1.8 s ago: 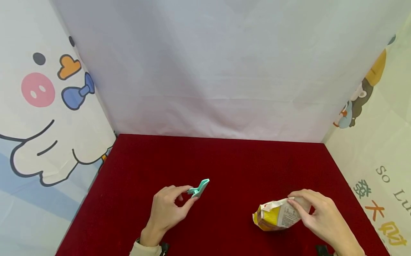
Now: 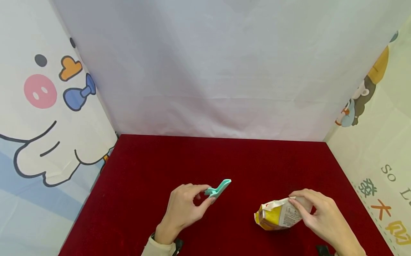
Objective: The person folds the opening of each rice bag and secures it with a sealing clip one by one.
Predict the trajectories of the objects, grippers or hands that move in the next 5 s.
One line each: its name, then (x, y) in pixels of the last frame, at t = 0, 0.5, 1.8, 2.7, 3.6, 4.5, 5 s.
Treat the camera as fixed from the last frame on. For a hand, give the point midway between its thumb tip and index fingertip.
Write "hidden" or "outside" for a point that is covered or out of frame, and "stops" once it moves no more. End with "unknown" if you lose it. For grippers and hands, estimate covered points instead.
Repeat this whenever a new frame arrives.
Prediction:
teal sealing clip: (219, 189) (225, 190) (240, 194) (251, 195) (265, 202) (265, 201) (271, 204)
left hand: (210, 191) (215, 192) (228, 195) (239, 196) (249, 201) (248, 201) (255, 200)

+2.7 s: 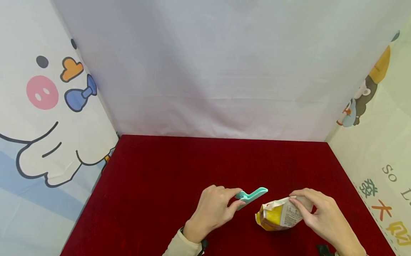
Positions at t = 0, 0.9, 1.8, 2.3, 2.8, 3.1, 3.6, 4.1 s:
teal sealing clip: (252, 196) (266, 202) (265, 202) (271, 204) stops
left hand: (240, 196) (250, 201) (248, 201) (256, 201) (258, 202) (257, 200) stops
right hand: (283, 197) (284, 198) (284, 198) (283, 198) (282, 198) (282, 197) (283, 202) (279, 210)

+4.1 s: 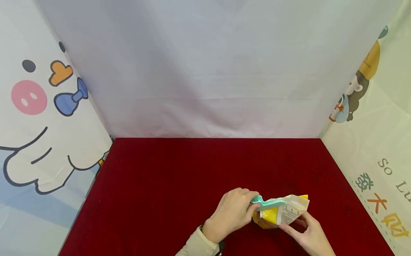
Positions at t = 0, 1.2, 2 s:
teal sealing clip: (268, 203) (281, 199) (283, 198)
left hand: (255, 197) (264, 197) (267, 196)

